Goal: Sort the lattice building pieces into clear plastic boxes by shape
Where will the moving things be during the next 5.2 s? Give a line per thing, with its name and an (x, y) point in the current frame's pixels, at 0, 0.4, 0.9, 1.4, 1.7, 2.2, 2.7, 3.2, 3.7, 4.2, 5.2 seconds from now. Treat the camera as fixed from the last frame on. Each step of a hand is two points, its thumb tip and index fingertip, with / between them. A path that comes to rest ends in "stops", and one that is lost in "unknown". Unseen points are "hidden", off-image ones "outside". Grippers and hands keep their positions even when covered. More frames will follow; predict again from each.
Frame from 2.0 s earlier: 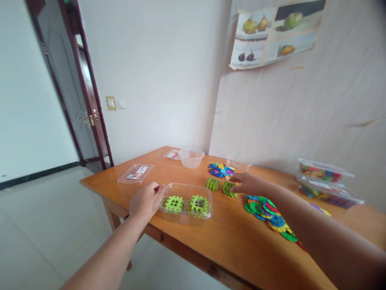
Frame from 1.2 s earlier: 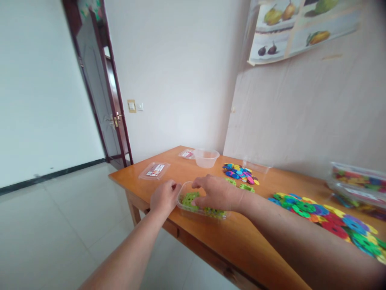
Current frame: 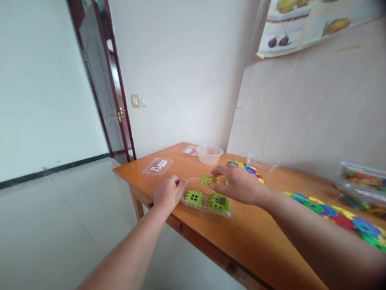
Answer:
green lattice piece: (208, 180) (195, 197) (195, 197) (195, 197) (195, 197) (195, 197) (195, 197) (195, 197) (195, 197) (195, 197) hidden
green lattice frame piece: hidden hidden (251, 187) (234, 179) (221, 192) (219, 196) (219, 196) hidden hidden hidden hidden
green lattice frame piece: hidden hidden hidden hidden hidden (251, 188) (251, 179) (221, 194) stops
green lattice frame piece: hidden hidden hidden hidden hidden hidden (252, 191) (251, 190) (251, 189) (249, 180) (194, 196)
right hand: (214, 186)/(213, 176) (206, 188)/(206, 179) (252, 191)/(248, 185) (240, 185)/(235, 175) (226, 201)/(220, 187) (251, 182)/(248, 179) (249, 186)/(247, 181) (228, 200)/(222, 186) (249, 188)/(245, 181) (245, 187)/(243, 181) (230, 175)/(229, 173)

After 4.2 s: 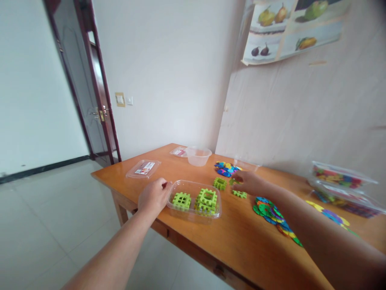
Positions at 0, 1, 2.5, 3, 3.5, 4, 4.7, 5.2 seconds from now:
green lattice frame piece: (235, 180) (181, 199) hidden hidden hidden hidden hidden hidden
green lattice frame piece: hidden hidden (220, 183) (218, 177) (179, 195) stops
green lattice piece: (240, 193) (240, 193) (240, 193) (240, 193) (240, 193) (240, 193) (239, 192) (207, 173)
right hand: (232, 187)/(230, 182) (217, 176)/(216, 174) (225, 180)/(225, 178) (218, 182)/(218, 176) (183, 196)/(185, 184) (233, 183)/(234, 182) (240, 192)/(243, 188) (212, 170)/(213, 170)

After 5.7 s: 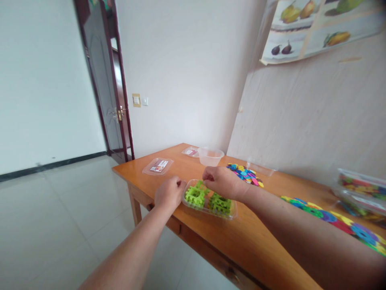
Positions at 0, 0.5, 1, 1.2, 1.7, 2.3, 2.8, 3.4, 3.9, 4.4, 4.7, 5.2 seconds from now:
green lattice piece: (202, 188) (209, 197) (209, 197) (209, 197) (209, 197) hidden hidden hidden hidden hidden hidden hidden
green lattice piece: (232, 187) (232, 187) (231, 185) (233, 188) (234, 178) (203, 186) (205, 191) (206, 195) (207, 197) (208, 197) hidden hidden
right hand: (209, 183)/(207, 183) (229, 177)/(226, 177) (232, 192)/(233, 189) (232, 193)/(234, 189) (234, 174)/(235, 175) (208, 180)/(207, 181) (209, 190)/(203, 186) (210, 191)/(204, 188) (207, 188)/(205, 188) (208, 185)/(201, 184) (211, 182)/(204, 183) (221, 213)/(215, 179)

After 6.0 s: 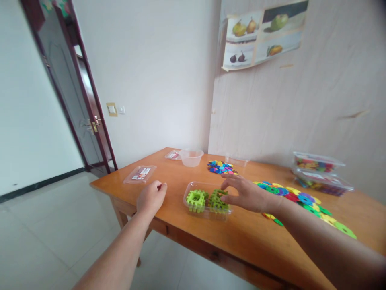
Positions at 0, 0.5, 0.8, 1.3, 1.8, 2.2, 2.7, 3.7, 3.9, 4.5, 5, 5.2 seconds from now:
left hand: (165, 184)/(163, 192) (165, 184)/(163, 191) (165, 184)/(163, 191) (165, 184)/(163, 191) (165, 184)/(163, 192) (165, 184)/(163, 192) (164, 185)/(162, 192) (164, 185)/(163, 191) (163, 185)/(163, 189) (147, 178)/(127, 171) stops
right hand: (223, 201)/(222, 192) (226, 204)/(222, 203) (225, 202)/(221, 199) (220, 209)/(216, 191) (220, 207)/(218, 191) (220, 203)/(221, 190) (200, 224)/(194, 195) (244, 227)/(241, 208) (247, 236)/(246, 217) (239, 239)/(240, 223) stops

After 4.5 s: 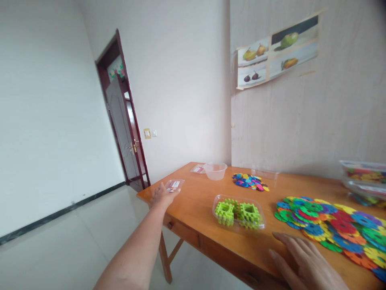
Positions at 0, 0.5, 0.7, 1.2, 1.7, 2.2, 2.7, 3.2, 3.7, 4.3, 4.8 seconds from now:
clear lid with white label: (174, 186) (174, 185) (173, 185) (200, 177) (237, 205) stops
left hand: (179, 190)/(162, 183) (180, 189)/(164, 183) (180, 190)/(164, 184) (199, 189)/(188, 171) (226, 224)/(223, 188) (214, 203)/(213, 188) (216, 203)/(214, 207) (215, 205)/(214, 207) (215, 204)/(214, 201) (216, 204)/(214, 203) (217, 203)/(215, 199)
right hand: (276, 257)/(275, 241) (274, 255)/(272, 238) (276, 255)/(272, 238) (279, 250)/(275, 233) (283, 245)/(281, 229) (282, 239)/(278, 229) (265, 215)/(263, 221) (265, 217)/(263, 223) (262, 213)/(260, 215) (262, 213)/(260, 216) (264, 214)/(262, 212)

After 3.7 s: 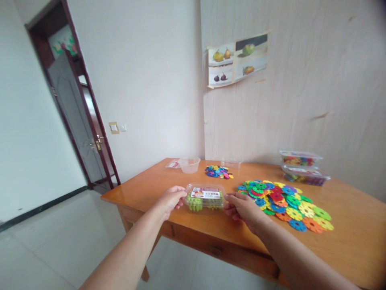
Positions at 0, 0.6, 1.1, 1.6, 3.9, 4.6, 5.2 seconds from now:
clear lid with white label: (204, 193) (206, 195) (206, 194) (201, 191) (182, 188) hidden hidden
clear lid with red and white label: (174, 164) (174, 164) (174, 164) (174, 164) (172, 160) (201, 185) (203, 190)
left hand: (187, 195)/(187, 193) (187, 195)/(186, 195) (188, 194)/(187, 191) (181, 186)/(179, 182) (171, 165)/(170, 165) (188, 182)/(187, 183) (191, 190)/(190, 180)
right hand: (225, 197)/(224, 199) (225, 197)/(224, 200) (226, 197)/(226, 196) (232, 195)/(231, 193) unknown

